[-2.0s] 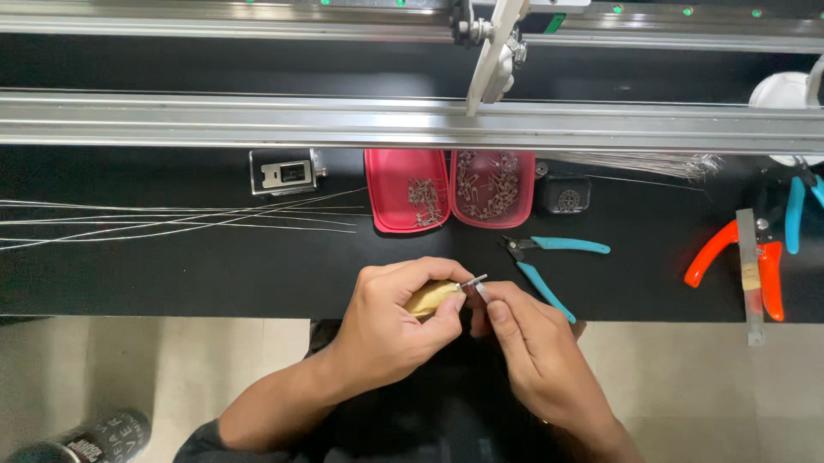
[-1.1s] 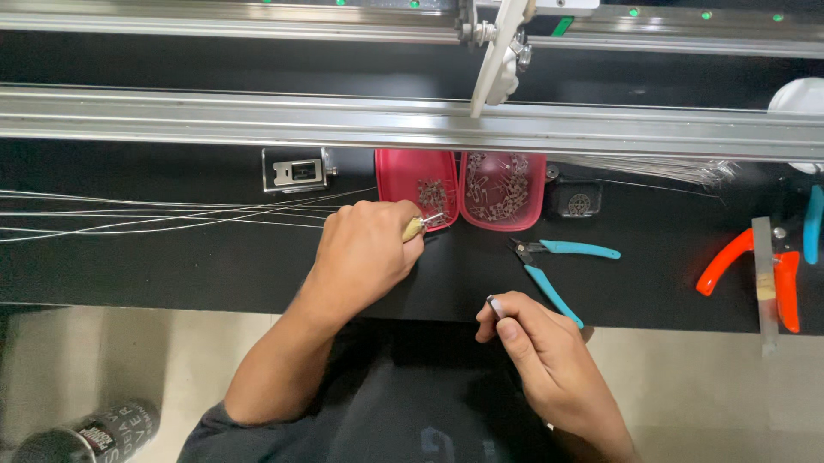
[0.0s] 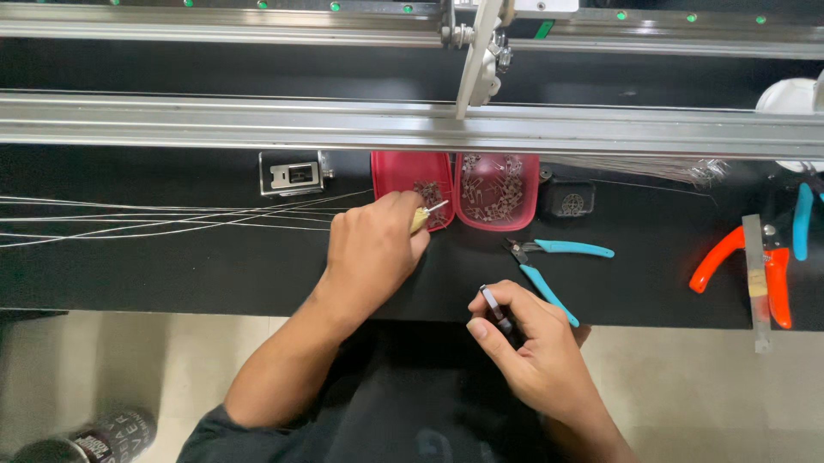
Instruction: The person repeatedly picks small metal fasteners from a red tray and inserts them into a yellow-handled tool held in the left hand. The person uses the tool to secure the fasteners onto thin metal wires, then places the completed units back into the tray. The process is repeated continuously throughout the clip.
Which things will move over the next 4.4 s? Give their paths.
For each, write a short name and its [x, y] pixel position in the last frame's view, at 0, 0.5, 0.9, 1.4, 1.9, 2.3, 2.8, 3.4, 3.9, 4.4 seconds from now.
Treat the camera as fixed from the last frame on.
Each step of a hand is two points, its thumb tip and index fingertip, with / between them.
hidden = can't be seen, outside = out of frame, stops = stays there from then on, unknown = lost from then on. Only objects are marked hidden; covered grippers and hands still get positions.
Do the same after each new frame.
yellow-handled tool: [420, 219] [435, 284] [442, 323] [444, 311] [439, 305] [428, 305] [431, 306] [432, 309] [429, 274] [401, 216]
dark-handled flat-nose pliers: [497, 310] [525, 336] [555, 312] [525, 289] [483, 298] [478, 304] [473, 301] [480, 303] [501, 297] [487, 307]
small metal fastener: hidden [477, 294] [502, 304] [476, 299] [469, 289] [462, 288] [465, 289] [471, 295] [464, 265] hidden
left hand: [417, 230]/[407, 224] [467, 294]/[466, 298] [468, 322]/[493, 292] [467, 312]/[483, 290] [451, 299]/[463, 279] [443, 298]/[453, 280] [450, 301]/[464, 291] [455, 310]/[469, 296] [452, 276]/[461, 262] [402, 221]/[408, 200]
right hand: [473, 321]/[476, 316] [477, 300]/[485, 296] [515, 301]/[515, 298] [492, 304]/[512, 260] [488, 312]/[469, 295] [482, 318]/[462, 302] [478, 312]/[464, 303] [488, 315]/[468, 321] [508, 308]/[481, 316] [490, 321]/[471, 323]

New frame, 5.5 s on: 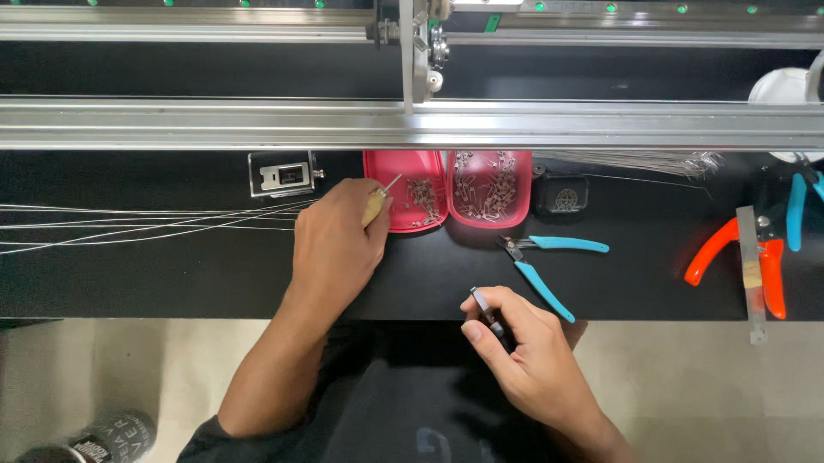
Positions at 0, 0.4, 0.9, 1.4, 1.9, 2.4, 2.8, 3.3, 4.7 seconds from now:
yellow-handled tool: [375, 205] [377, 218] [397, 256] [424, 297] [428, 306] [415, 297] [407, 297] [397, 294] [420, 301]
dark-handled flat-nose pliers: [488, 313] [485, 316] [522, 289] [539, 285] [544, 290] [485, 292] [462, 292] stops
small metal fastener: hidden hidden [450, 256] [493, 291] [490, 284] [451, 282] [448, 282] [444, 276] [454, 287]
left hand: [383, 204]/[380, 199] [395, 216]/[390, 202] [435, 251]/[432, 257] [465, 307]/[467, 266] [453, 304]/[472, 284] [439, 294]/[454, 281] [432, 292]/[445, 277] [422, 290]/[433, 272] [442, 304]/[447, 282]
right hand: [471, 323]/[468, 316] [465, 327]/[464, 317] [473, 303]/[472, 306] [501, 288]/[494, 287] [497, 286]/[495, 285] [462, 323]/[471, 252] [467, 304]/[452, 280] [472, 309]/[451, 288] [474, 307]/[455, 304]

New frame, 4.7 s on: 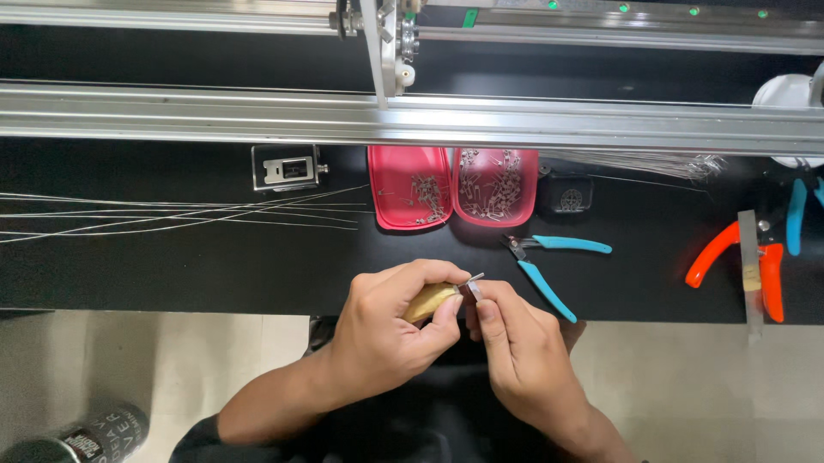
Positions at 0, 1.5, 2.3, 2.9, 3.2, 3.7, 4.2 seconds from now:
yellow-handled tool: [433, 298] [418, 286] [443, 319] [437, 307] [434, 300] [442, 304] [447, 307]
dark-handled flat-nose pliers: [476, 292] [529, 315] [554, 302] [527, 273] [517, 308] [481, 299] [483, 300]
small metal fastener: hidden [478, 289] [502, 302] [498, 290] [477, 285] [475, 288] [480, 293]
left hand: [455, 302]/[461, 280] [467, 282]/[462, 291] [475, 318]/[492, 301] [469, 302]/[491, 291] [460, 295]/[473, 283] [463, 299]/[473, 286] [469, 303]/[476, 286]
right hand: [485, 305]/[465, 301] [477, 305]/[493, 290] [513, 300]/[511, 298] [491, 295]/[498, 283] [495, 326]/[494, 285] [491, 311]/[475, 303] [493, 310]/[485, 328]

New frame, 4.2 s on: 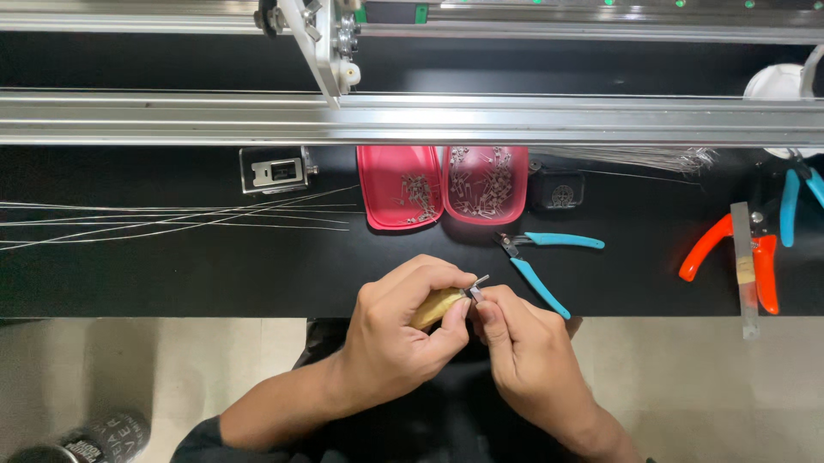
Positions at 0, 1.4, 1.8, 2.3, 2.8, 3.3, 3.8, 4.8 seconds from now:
yellow-handled tool: [439, 305] [382, 213] [397, 212] [427, 303] [451, 323] [452, 326] [442, 310] [434, 307]
dark-handled flat-nose pliers: [476, 297] [506, 310] [488, 321] [520, 339] [562, 300] [568, 305] [526, 297] [493, 303]
small metal fastener: hidden hidden hidden [470, 309] [513, 305] [518, 315] [486, 292] [475, 291]
left hand: [461, 301]/[468, 283] [391, 224]/[404, 189] [396, 221]/[388, 221] [457, 316]/[460, 311] [479, 323]/[507, 301] [481, 329]/[507, 312] [471, 310]/[486, 286] [456, 305]/[468, 288]
right hand: [487, 307]/[479, 325] [520, 317]/[489, 340] [487, 333]/[472, 344] [474, 313]/[481, 306] [521, 304]/[518, 302] [528, 307]/[523, 305] [506, 326]/[506, 265] [499, 313]/[481, 304]

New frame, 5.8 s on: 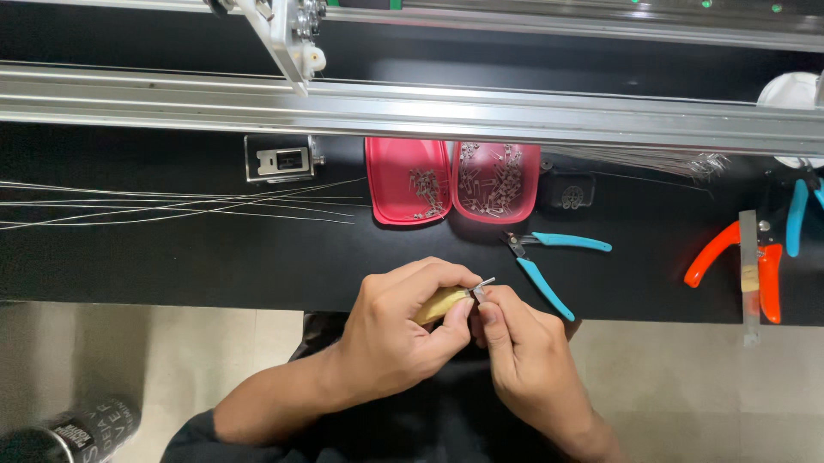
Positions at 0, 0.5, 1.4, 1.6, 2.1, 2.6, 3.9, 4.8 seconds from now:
yellow-handled tool: [443, 302] [441, 297] [409, 192] [380, 202] [427, 295] [448, 329] [487, 278] [439, 301]
dark-handled flat-nose pliers: [479, 295] [484, 292] [485, 302] [491, 303] [537, 286] [565, 305] [488, 294] [481, 296]
small metal fastener: hidden hidden hidden hidden [481, 306] [511, 300] hidden [474, 285]
left hand: [462, 300]/[472, 286] [463, 298]/[473, 284] [408, 202]/[394, 206] [396, 192]/[395, 190] [469, 302]/[466, 311] [483, 336]/[503, 299] [454, 288]/[478, 276] [460, 297]/[471, 281]
right hand: [488, 308]/[475, 319] [492, 302]/[475, 317] [490, 318]/[468, 314] [484, 318]/[469, 313] [499, 299]/[485, 290] [522, 303]/[524, 296] [497, 309]/[475, 293] [487, 312]/[471, 298]

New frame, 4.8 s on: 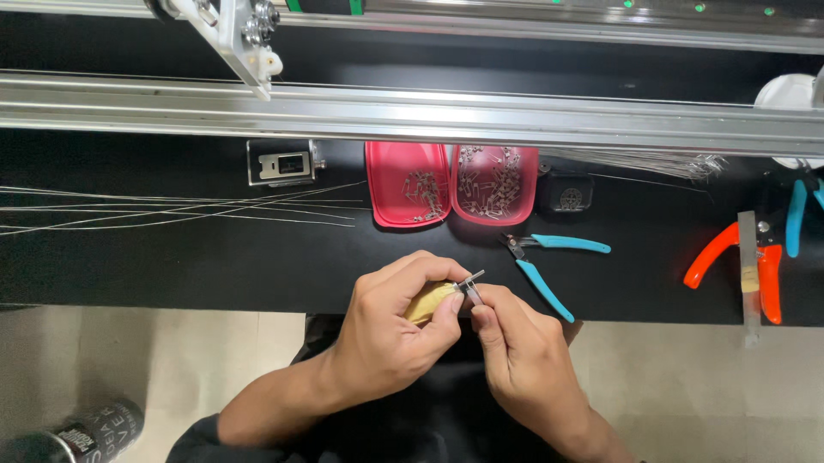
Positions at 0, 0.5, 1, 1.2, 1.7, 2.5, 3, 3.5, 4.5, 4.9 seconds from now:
yellow-handled tool: [433, 300] [437, 302] [458, 300] [437, 303] [438, 301] [440, 301] [439, 296] [398, 200] [396, 192] [440, 288]
dark-handled flat-nose pliers: [475, 296] [487, 297] [492, 298] [482, 297] [478, 294] [482, 289] [478, 289] [466, 330] [463, 337] [535, 281]
small metal fastener: [467, 284] [475, 285] [484, 286] [474, 287] [474, 284] [474, 283] [471, 278] hidden hidden hidden
left hand: [453, 296]/[464, 280] [457, 297]/[465, 280] [465, 299]/[478, 283] [454, 300]/[467, 278] [463, 299]/[473, 282] [461, 300]/[470, 281] [463, 291]/[471, 274] [410, 208]/[407, 188] [403, 194]/[384, 203] [478, 278]/[478, 288]
right hand: [481, 311]/[466, 298] [495, 310]/[475, 296] [498, 313]/[474, 318] [491, 313]/[476, 297] [485, 304]/[473, 318] [489, 300]/[483, 323] [490, 303]/[479, 315] [464, 342]/[462, 342] [442, 359]/[451, 349] [496, 288]/[493, 276]

